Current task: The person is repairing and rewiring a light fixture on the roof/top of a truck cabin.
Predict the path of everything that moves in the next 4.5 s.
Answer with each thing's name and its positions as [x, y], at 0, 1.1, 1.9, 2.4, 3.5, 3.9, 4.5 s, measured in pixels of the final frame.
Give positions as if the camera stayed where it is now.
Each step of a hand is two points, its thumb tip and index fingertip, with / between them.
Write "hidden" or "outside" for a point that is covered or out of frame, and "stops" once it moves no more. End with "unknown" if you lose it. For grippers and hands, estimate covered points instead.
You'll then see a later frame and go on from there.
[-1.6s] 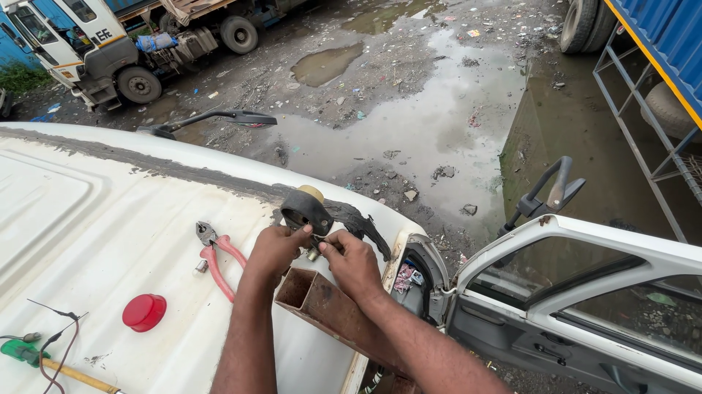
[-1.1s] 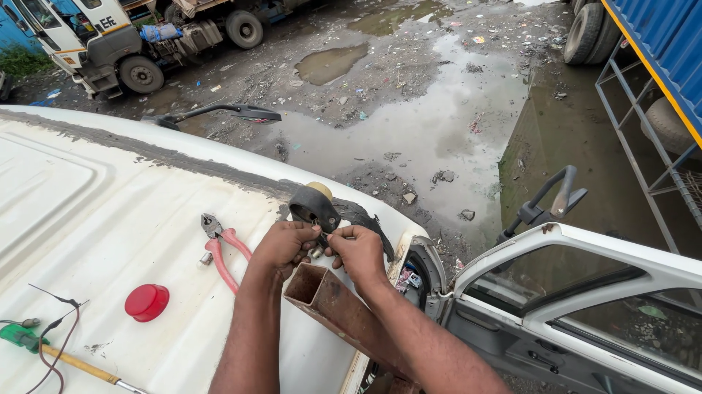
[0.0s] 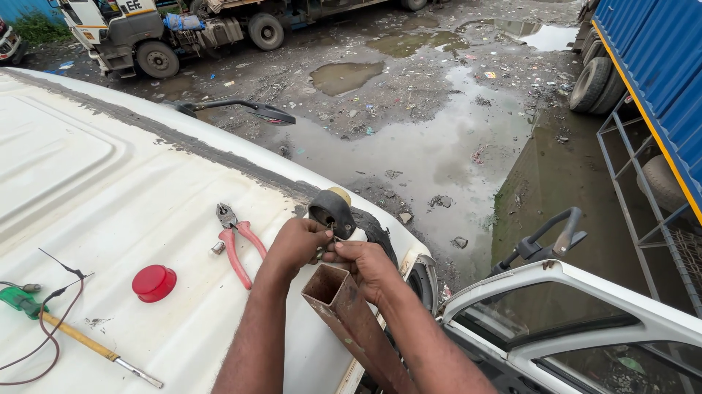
small light bulb with metal base: [218, 247] [218, 247] [218, 247] [218, 247] [208, 232] hidden hidden
metal bulb socket with wires: [320, 252] [316, 236] [321, 238] stops
left hand: [330, 234]/[327, 240] [307, 232]/[315, 230] [311, 241]/[320, 232] [314, 245]/[321, 236] [216, 236]/[210, 233] [240, 223]/[247, 220] [250, 228]/[252, 220]
right hand: [337, 244]/[330, 247] [330, 244]/[326, 235] [328, 250]/[326, 231] [325, 249]/[322, 232] [322, 241]/[321, 224] stops

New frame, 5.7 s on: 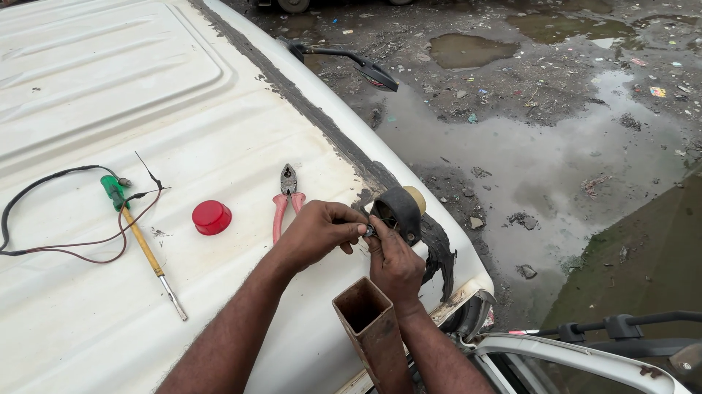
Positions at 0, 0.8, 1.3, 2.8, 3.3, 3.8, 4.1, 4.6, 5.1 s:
small light bulb with metal base: [363, 229] [363, 225] [339, 219] [357, 228] [362, 226] [362, 230] [363, 229] [362, 230] [358, 234]
left hand: [365, 228]/[367, 225] [363, 223]/[362, 229] [339, 218]/[348, 208] [358, 229]/[362, 224] [357, 224]/[358, 216] [359, 230]/[361, 226] stops

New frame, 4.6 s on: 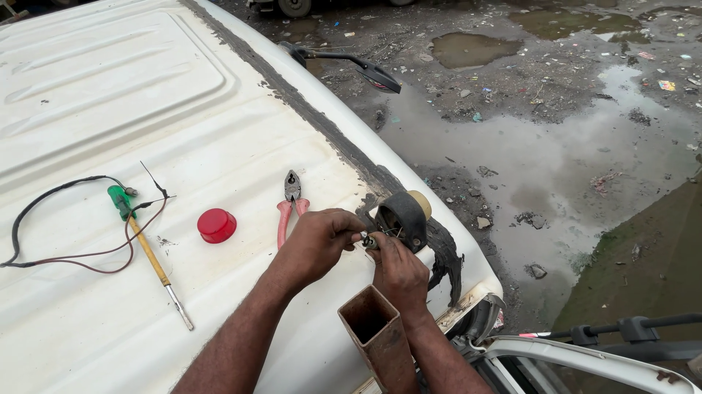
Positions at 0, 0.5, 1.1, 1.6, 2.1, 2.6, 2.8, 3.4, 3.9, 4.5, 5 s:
left hand: [358, 234]/[363, 232] [357, 237]/[363, 234] [360, 238]/[363, 236] [363, 238]/[368, 237] [358, 239]/[361, 233] [363, 242]/[359, 236] [363, 244]/[360, 239] [369, 250]/[371, 233] [361, 245]/[363, 242] [365, 218]/[370, 222] [369, 225]/[376, 220]
right hand: [369, 248]/[375, 231] [369, 248]/[374, 231] [368, 247]/[374, 229] [371, 246]/[376, 229] [371, 249]/[372, 230] [372, 248]/[373, 231] [368, 247]/[372, 233] [369, 253]/[375, 236] [399, 248]/[402, 238] [379, 236]/[382, 223] [382, 241]/[386, 221]

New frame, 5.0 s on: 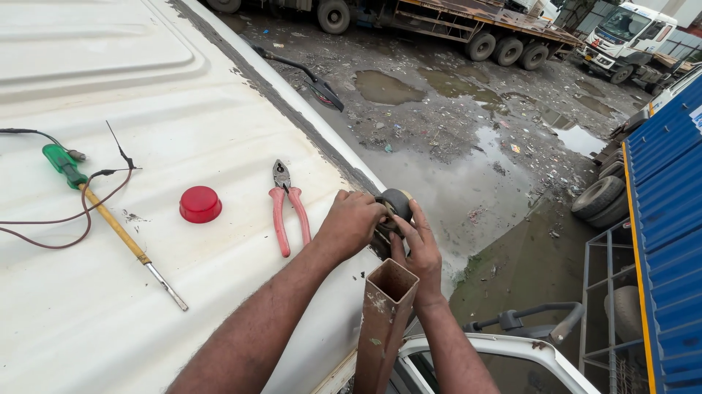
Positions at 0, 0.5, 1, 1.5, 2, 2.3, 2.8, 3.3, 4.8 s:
left hand: [380, 218]/[384, 215] [379, 220]/[383, 219] [378, 221]/[380, 222] [383, 226]/[382, 223] [381, 219]/[380, 219] [377, 222]/[378, 220] [383, 222]/[379, 223] [380, 217]/[376, 220] [371, 221]/[368, 223]
right hand: [394, 233]/[401, 216] [411, 227]/[406, 212] stops

